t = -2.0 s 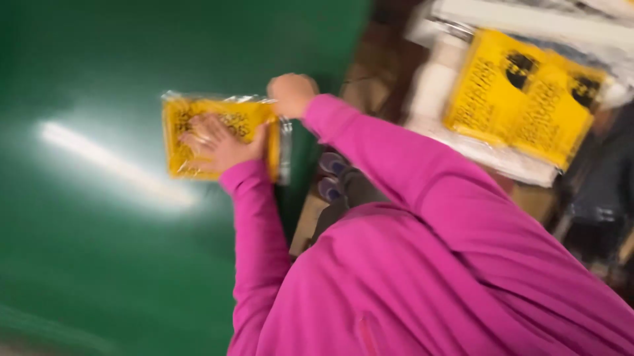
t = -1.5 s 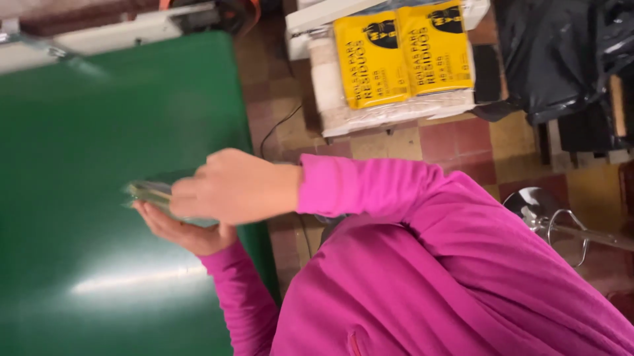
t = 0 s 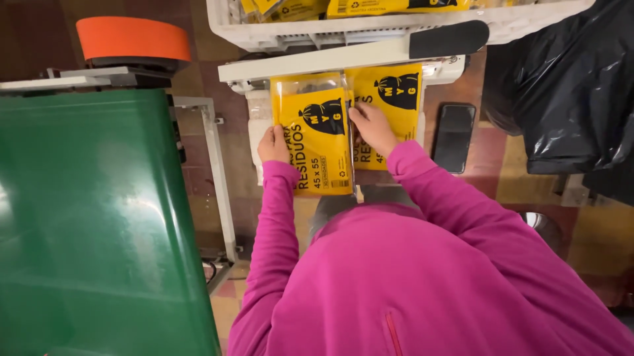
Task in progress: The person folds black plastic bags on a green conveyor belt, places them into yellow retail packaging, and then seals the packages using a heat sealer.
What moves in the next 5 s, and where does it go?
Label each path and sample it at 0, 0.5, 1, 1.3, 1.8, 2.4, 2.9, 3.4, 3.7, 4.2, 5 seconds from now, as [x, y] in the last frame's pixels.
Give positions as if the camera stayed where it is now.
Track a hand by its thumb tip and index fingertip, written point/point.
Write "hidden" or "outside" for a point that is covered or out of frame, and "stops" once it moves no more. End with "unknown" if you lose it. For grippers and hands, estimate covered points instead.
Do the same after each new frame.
yellow pack of bin bags: [313, 134] [303, 136] [304, 131] [300, 137] [303, 140] [299, 142] [309, 140] [306, 139] [300, 135] [300, 135] [306, 133]
stack of yellow bin bag packs: [386, 115] [385, 127] [391, 124] [385, 129] [381, 132] [373, 139] stops
white heat sealer arm with black grip: [355, 54] [355, 54] [355, 54] [355, 54] [355, 54] [339, 81] [349, 82] [337, 84] [326, 77] [325, 83] [354, 86]
left hand: [279, 124]/[280, 124] [271, 117]/[270, 123] [272, 116]/[261, 113] [334, 135]/[307, 105] [335, 124]/[307, 94] [337, 138]/[301, 110] [339, 123]/[299, 94] [340, 119]/[298, 99] [364, 132]/[349, 102] [383, 141]/[378, 108] [342, 137]/[306, 112]
right hand: [352, 108]/[348, 113] [419, 94]/[415, 98] [430, 88]/[429, 86] [366, 128]/[380, 96] [357, 129]/[370, 95] [356, 76]/[370, 70] [367, 75]/[381, 69] [373, 78]/[385, 69] [370, 71]/[383, 61] [374, 80]/[384, 69] [387, 87]/[391, 72]

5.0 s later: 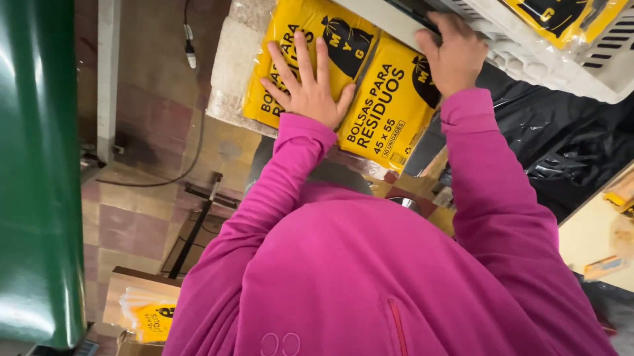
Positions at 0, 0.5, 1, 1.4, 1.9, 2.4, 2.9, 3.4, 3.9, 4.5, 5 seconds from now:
yellow pack of bin bags: [311, 65] [312, 59] [312, 57] [313, 57] [313, 55] [310, 55] [308, 57] [307, 57] [306, 58] [308, 81] [302, 96]
stack of yellow bin bag packs: [391, 103] [391, 103] [391, 103] [391, 103] [391, 103] [391, 103] [391, 103] [391, 103] [391, 103] [391, 103] [381, 113]
white heat sealer arm with black grip: [394, 20] [396, 15] [395, 15] [396, 14] [395, 13] [390, 13] [387, 14] [386, 15] [384, 14] [386, 5] outside
left hand: [352, 83]/[318, 36] [350, 80]/[311, 36] [346, 84]/[307, 40] [345, 85]/[305, 43] [344, 86]/[302, 43] [342, 85]/[300, 42] [341, 87]/[297, 45] [340, 88]/[297, 45] [339, 87]/[295, 44] [320, 91]/[257, 49] [282, 91]/[263, 73]
right hand: [421, 33]/[431, 15] [425, 28]/[435, 10] [426, 28]/[435, 10] [425, 29]/[436, 11] [427, 27]/[437, 10] [423, 25]/[434, 9] [423, 26]/[433, 10] [422, 27]/[431, 14] [420, 26]/[429, 13] [417, 24]/[428, 13] [313, 114]/[325, 91]

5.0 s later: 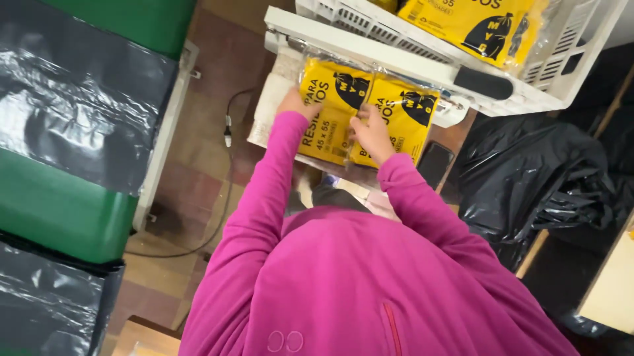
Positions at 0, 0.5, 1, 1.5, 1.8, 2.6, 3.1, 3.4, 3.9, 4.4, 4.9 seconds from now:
yellow pack of bin bags: [332, 111] [253, 116] [229, 104] [185, 106] [198, 110] [191, 96] [249, 83] [243, 93] [247, 132] stops
yellow pack of bin bags: hidden hidden hidden hidden hidden [319, 5] outside [339, 33] hidden hidden hidden
stack of yellow bin bag packs: [396, 123] [352, 112] [333, 91] [341, 131] stops
left hand: [319, 104]/[301, 91] [234, 112]/[222, 105] [219, 100]/[209, 93] [177, 112]/[166, 104] [168, 107]/[163, 101] [144, 54]/[153, 56] [201, 39]/[205, 44] [190, 55]/[201, 64] [193, 107]/[184, 95] [11, 311]/outside outside
right hand: [348, 119]/[356, 105] [308, 119]/[315, 106] [278, 67]/[279, 59] [266, 70]/[273, 54] [250, 121]/[242, 111] [350, 22]/outside outside [394, 42]/[391, 13] [332, 100]/[334, 91] [41, 264]/outside outside

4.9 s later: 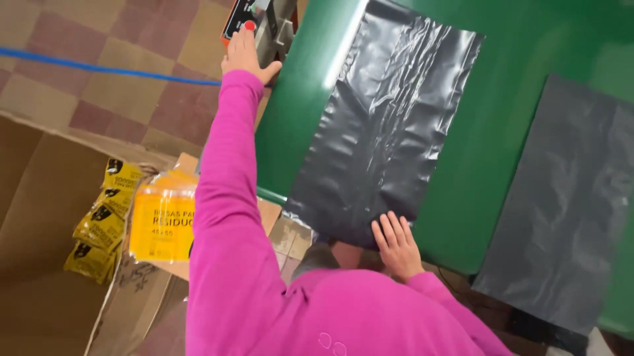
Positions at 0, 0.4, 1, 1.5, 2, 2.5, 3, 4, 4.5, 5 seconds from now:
left hand: [278, 65]/[248, 27] [263, 52]/[242, 23] [258, 52]/[240, 25] [265, 43]/[239, 16] [284, 69]/[282, 49] outside outside/[524, 336] outside outside outside
right hand: [383, 235]/[374, 219] [382, 232]/[371, 215] [371, 237]/[366, 213] [382, 237]/[374, 214] [454, 319]/[471, 308] outside outside outside outside outside

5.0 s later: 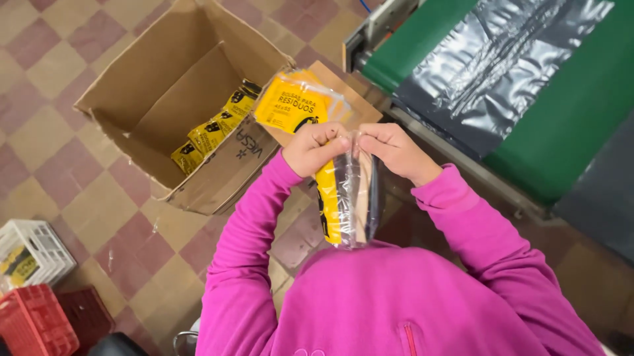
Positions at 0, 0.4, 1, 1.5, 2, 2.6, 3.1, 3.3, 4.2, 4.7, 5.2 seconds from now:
yellow pack of bin bags: [332, 196] [353, 198] [367, 199] [370, 207] [403, 200] [377, 231] [381, 233] [380, 235] [384, 250] [354, 224] [383, 206]
yellow pack of bin bags: [369, 196] [395, 190] [412, 185] [429, 177] [427, 191] [426, 207] [435, 209] [434, 211] [423, 209] hidden hidden
left hand: [348, 144]/[350, 153] [352, 138]/[354, 148] [358, 136]/[358, 144] [367, 161]/[368, 162] [386, 151]/[388, 153] [376, 177]/[373, 176] [368, 183]/[364, 183] [367, 185]/[364, 185] [411, 240]/[405, 232] [320, 209]/[331, 210] [363, 216]/[367, 200]
right hand: [360, 143]/[358, 155] [371, 132]/[370, 145] [379, 128]/[379, 138] [386, 127]/[384, 134] [400, 148]/[370, 122] [384, 177]/[379, 183] [385, 179]/[384, 185] [385, 181]/[383, 186] [421, 238]/[422, 225] [408, 231]/[398, 205] [404, 181]/[402, 165]

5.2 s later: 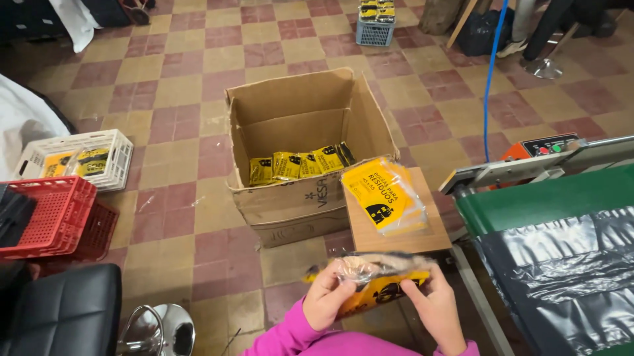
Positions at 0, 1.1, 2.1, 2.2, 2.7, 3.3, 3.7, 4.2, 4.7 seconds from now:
yellow pack of bin bags: [374, 288] [416, 305] [408, 285] [424, 288] outside outside outside outside outside
yellow pack of bin bags: hidden [372, 292] [429, 246] [464, 271] outside hidden hidden hidden hidden
left hand: [353, 282]/[365, 271] [391, 262]/[389, 262] [401, 289]/[402, 263] [410, 290]/[414, 274] outside outside outside outside outside
right hand: [405, 281]/[410, 267] [407, 264]/[407, 269] [426, 270]/[418, 273] [440, 288]/[431, 288] outside outside outside outside outside

